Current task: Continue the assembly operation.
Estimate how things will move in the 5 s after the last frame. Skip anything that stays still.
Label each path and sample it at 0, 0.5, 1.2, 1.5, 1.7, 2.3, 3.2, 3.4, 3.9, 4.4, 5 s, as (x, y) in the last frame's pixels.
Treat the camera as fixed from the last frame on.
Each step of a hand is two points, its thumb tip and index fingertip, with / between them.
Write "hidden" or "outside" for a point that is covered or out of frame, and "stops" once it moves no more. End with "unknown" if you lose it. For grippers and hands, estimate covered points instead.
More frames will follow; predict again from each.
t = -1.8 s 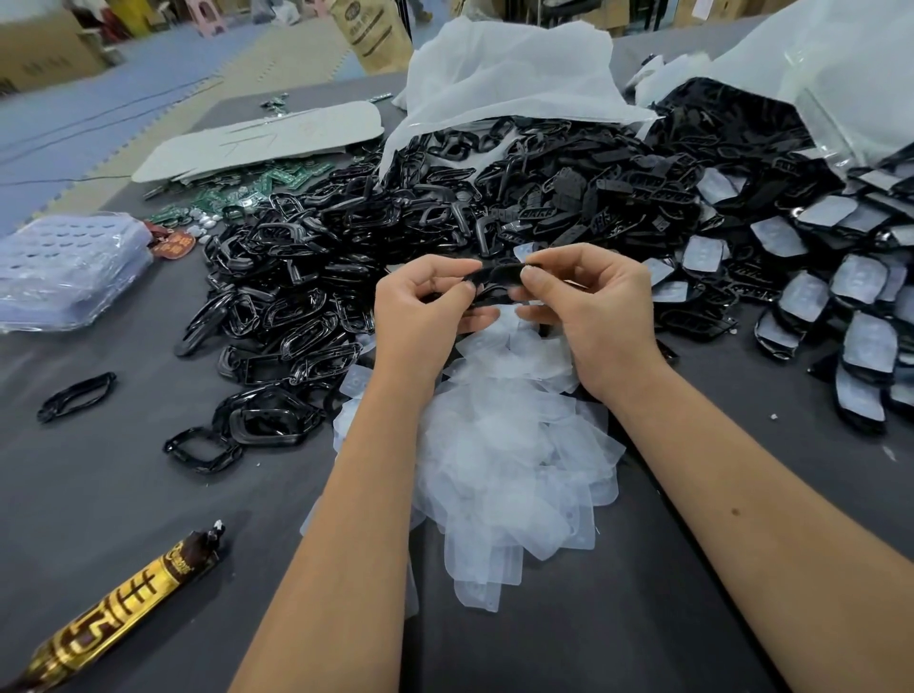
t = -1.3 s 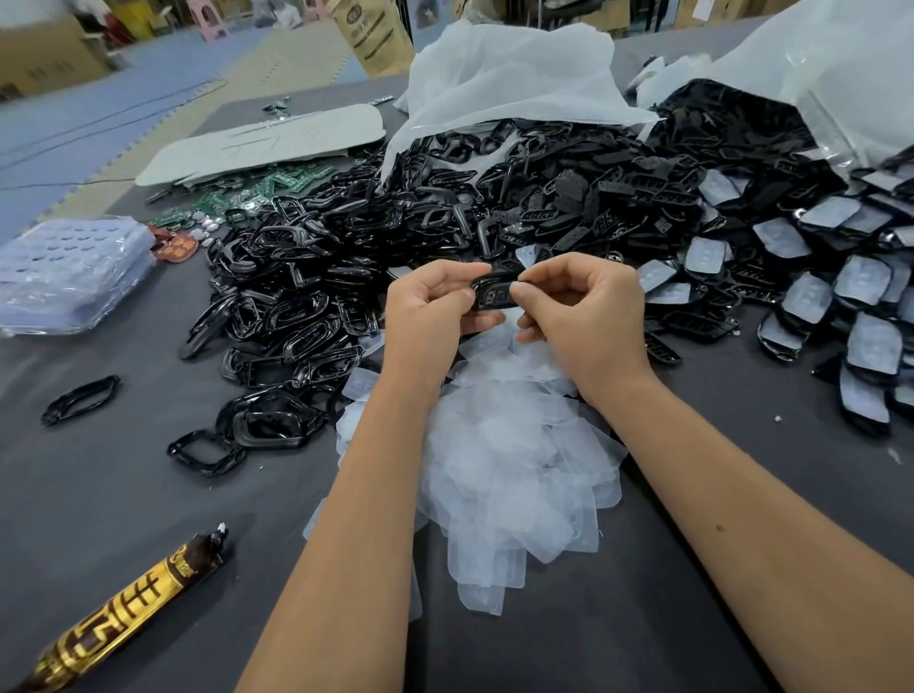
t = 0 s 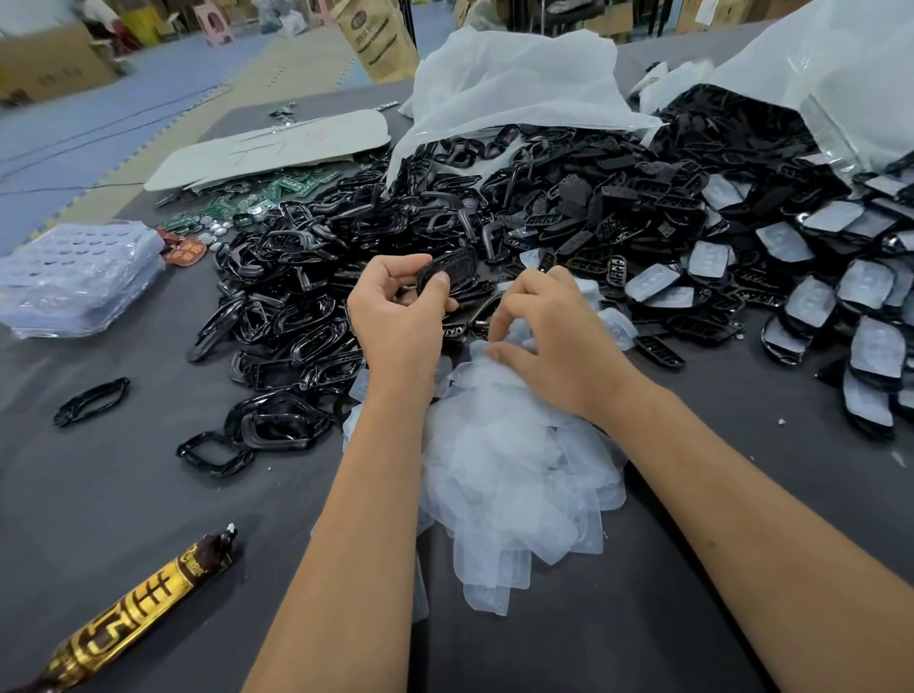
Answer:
black key fob shell: (447, 272) (477, 290) (507, 278) (459, 272) (479, 280) (498, 292) (505, 295) stops
translucent silicone pad: hidden (521, 278) (527, 286) (529, 289) (522, 282) (501, 296) (505, 298) stops
left hand: (439, 280)/(430, 266) (476, 300)/(483, 274) (494, 295)/(495, 270) (455, 288)/(452, 265) (471, 293)/(470, 266) (464, 271)/(502, 270) (498, 299)/(505, 280) (499, 303)/(505, 283) (505, 298)/(510, 283) (500, 296)/(507, 284) (507, 299)/(507, 284)
right hand: (488, 347)/(498, 340) (533, 277)/(529, 275) (508, 332)/(519, 324) (543, 279)/(549, 279) (542, 275)/(543, 270) (517, 285)/(532, 294) (525, 284)/(538, 295) (524, 287)/(537, 296) (527, 281)/(541, 295) (524, 281)/(547, 295) (524, 286)/(534, 291)

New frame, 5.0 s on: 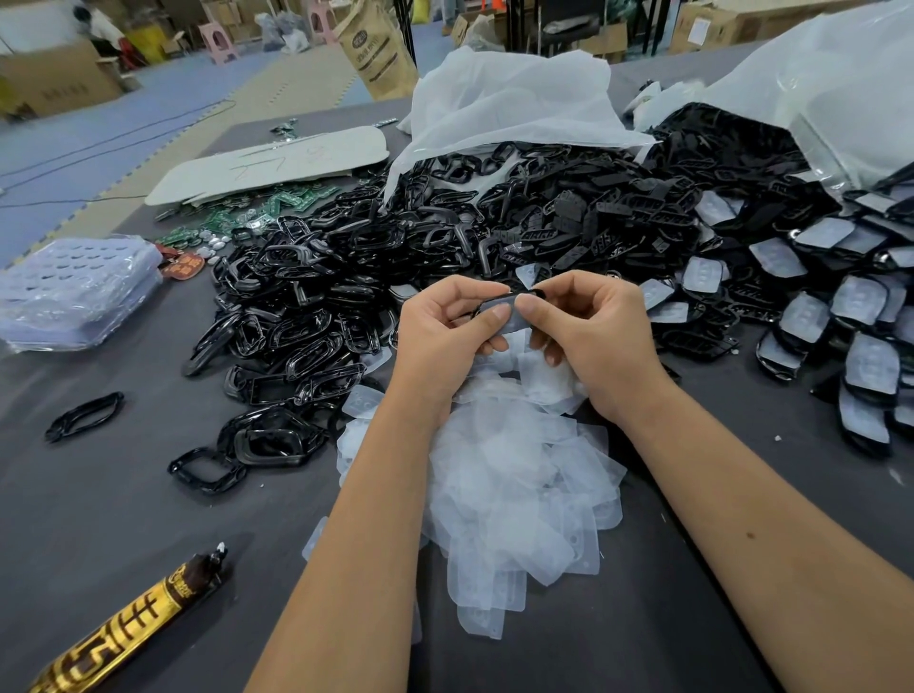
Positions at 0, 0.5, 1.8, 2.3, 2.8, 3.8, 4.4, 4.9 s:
black key fob shell: (504, 310) (505, 310) (511, 314) (507, 311) (505, 311) (480, 304) (496, 290) (496, 291)
translucent silicone pad: (504, 313) (505, 313) (512, 316) (506, 312) (505, 313) (480, 303) hidden hidden
left hand: (503, 314)/(503, 300) (501, 312)/(502, 300) (502, 313)/(507, 303) (499, 321)/(507, 294) (498, 315)/(505, 297) (463, 298)/(481, 291) (479, 286)/(492, 295) (479, 286)/(492, 291)
right hand: (520, 302)/(530, 307) (522, 304)/(530, 308) (541, 301)/(526, 306) (528, 297)/(529, 294) (534, 294)/(552, 274) (493, 319)/(493, 291) (523, 304)/(510, 280) (515, 315)/(521, 286)

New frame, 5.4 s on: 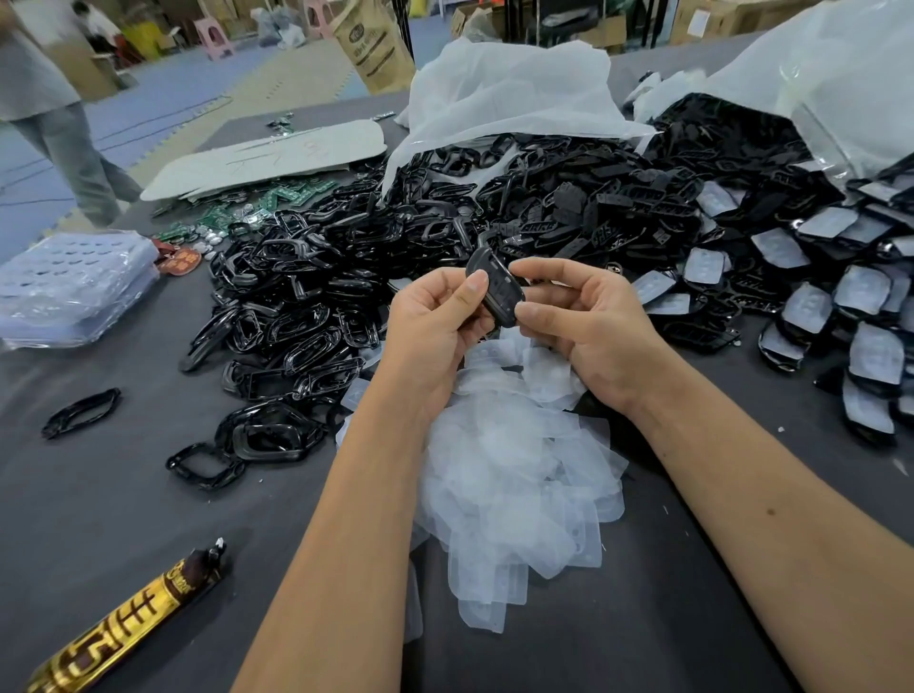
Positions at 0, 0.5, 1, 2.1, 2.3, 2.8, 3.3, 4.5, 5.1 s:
black key fob shell: (496, 286) (523, 284) (748, 237) (820, 300) stops
black key fob shell frame: hidden hidden hidden (492, 312) (467, 299) (444, 302) (477, 309) (489, 301) (488, 284)
black button insert: hidden hidden hidden hidden hidden (504, 279) (492, 291) (492, 300) (491, 286)
left hand: (480, 282)/(491, 291) (510, 277)/(520, 286) (730, 195)/(707, 272) (497, 309)/(483, 304) (441, 292)/(461, 279) (431, 297)/(431, 289) (451, 296)/(461, 294) (466, 296)/(468, 295) (472, 297)/(473, 277)
right hand: (518, 309)/(512, 270) (549, 294)/(535, 252) (771, 243)/(749, 219) (542, 313)/(511, 307) (542, 321)/(522, 329) (514, 301)/(511, 282) (503, 308)/(509, 296) (511, 298)/(516, 297) (505, 300)/(522, 280)

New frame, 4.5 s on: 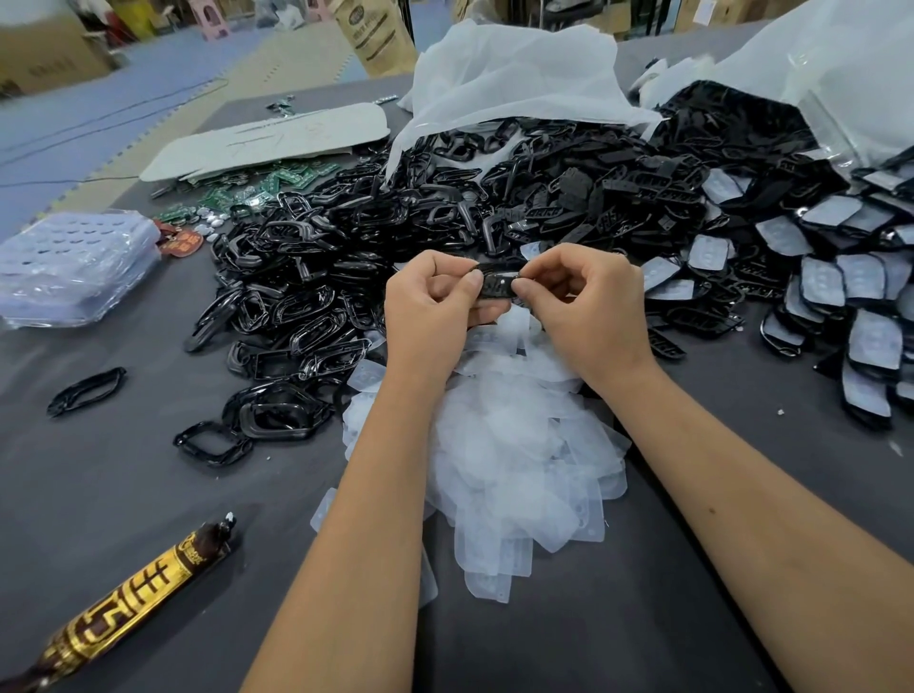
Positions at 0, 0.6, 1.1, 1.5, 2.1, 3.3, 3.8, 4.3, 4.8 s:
black key fob shell frame: (496, 284) (494, 267) (505, 275) (508, 274) (510, 278) (522, 279) (525, 280) (509, 281) (492, 277)
black button insert: (498, 283) (497, 268) (507, 276) (509, 275) (511, 280) (520, 280) (522, 282) (509, 284) (493, 279)
left hand: (472, 279)/(474, 278) (478, 280)/(480, 260) (489, 285)/(490, 269) (496, 289)/(492, 272) (498, 286)/(493, 282) (501, 278)/(503, 274) (505, 284)/(506, 276) (499, 288)/(492, 280) (480, 289)/(469, 285)
right hand: (518, 281)/(523, 280) (511, 283)/(528, 263) (524, 272)/(538, 267) (525, 272)/(540, 276) (522, 281)/(536, 281) (520, 284)/(523, 260) (523, 289)/(529, 259) (521, 285)/(527, 271) (523, 266)/(524, 293)

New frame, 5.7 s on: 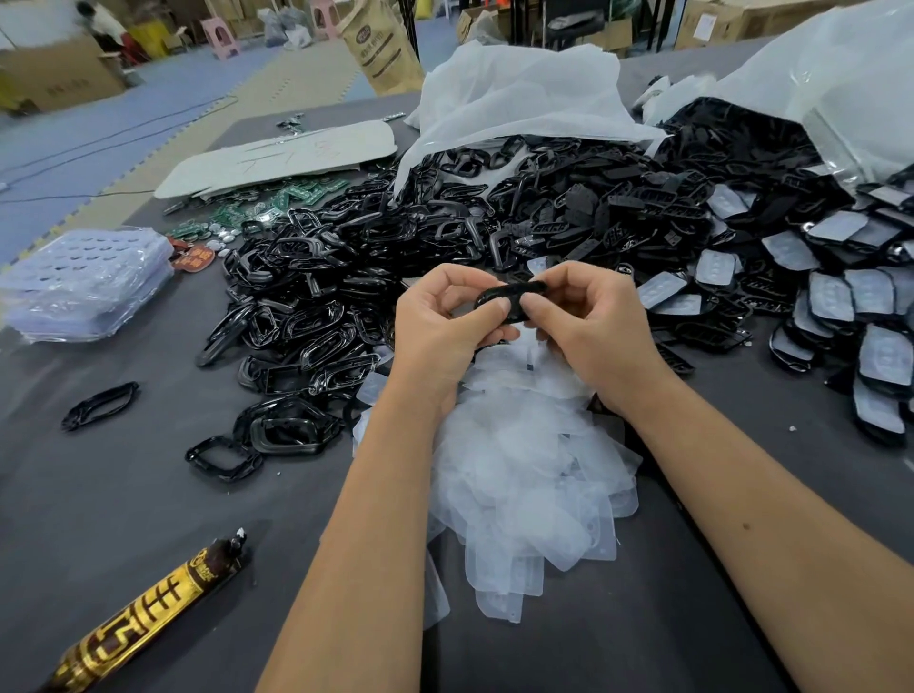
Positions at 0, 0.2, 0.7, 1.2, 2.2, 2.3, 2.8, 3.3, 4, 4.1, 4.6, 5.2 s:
black key fob shell frame: (510, 299) (508, 300) (462, 278) (486, 286) (512, 304) stops
black button insert: (511, 302) (510, 301) (463, 278) (487, 288) hidden hidden hidden hidden hidden hidden hidden hidden
translucent silicone pad: hidden hidden hidden (550, 285) (512, 306) stops
left hand: (504, 310)/(496, 294) (499, 313)/(497, 294) (458, 286)/(451, 271) (478, 301)/(474, 284) (479, 304)/(511, 294) (490, 307)/(508, 294) (504, 314)/(505, 296) (501, 307)/(504, 293) (509, 317)/(501, 302) (511, 316)/(501, 301) (504, 316)/(504, 302) (502, 316)/(503, 300)
right hand: (527, 302)/(527, 300) (523, 302)/(542, 281) (488, 340)/(514, 340) (536, 296)/(534, 285) (521, 291)/(544, 299) (522, 289)/(546, 298) (523, 294)/(558, 294) (526, 288)/(548, 294) (541, 299)/(530, 297) (540, 300)/(529, 297) (544, 294)/(534, 295) (538, 294)/(527, 299)

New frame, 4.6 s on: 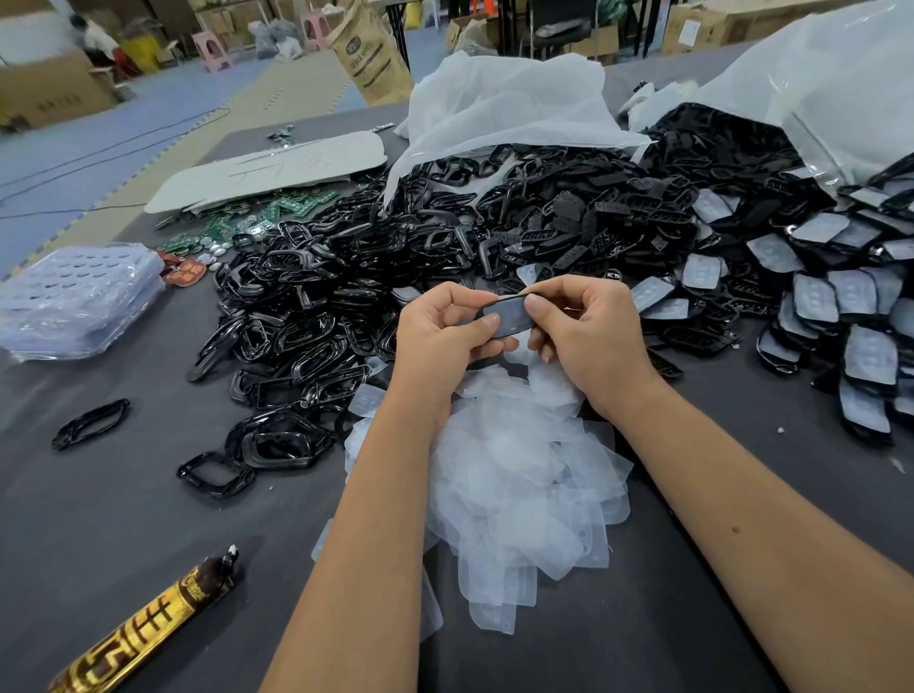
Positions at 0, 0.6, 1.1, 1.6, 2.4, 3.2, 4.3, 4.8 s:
black key fob shell frame: (507, 314) (506, 316) (499, 317) (499, 321) (496, 286) (497, 288) (515, 294) (505, 280)
translucent silicone pad: (507, 316) (506, 317) (501, 319) (501, 322) hidden hidden (511, 296) (520, 314)
left hand: (494, 325)/(493, 311) (492, 325)/(492, 309) (494, 320)/(484, 314) (497, 325)/(488, 317) (488, 300)/(482, 302) (484, 291)/(481, 299) (482, 293)/(504, 296) (467, 283)/(478, 279)
right hand: (533, 301)/(523, 303) (527, 302)/(516, 307) (529, 299)/(516, 305) (524, 306)/(517, 307) (517, 295)/(508, 295) (512, 311)/(512, 291) (530, 287)/(517, 294) (529, 293)/(511, 286)

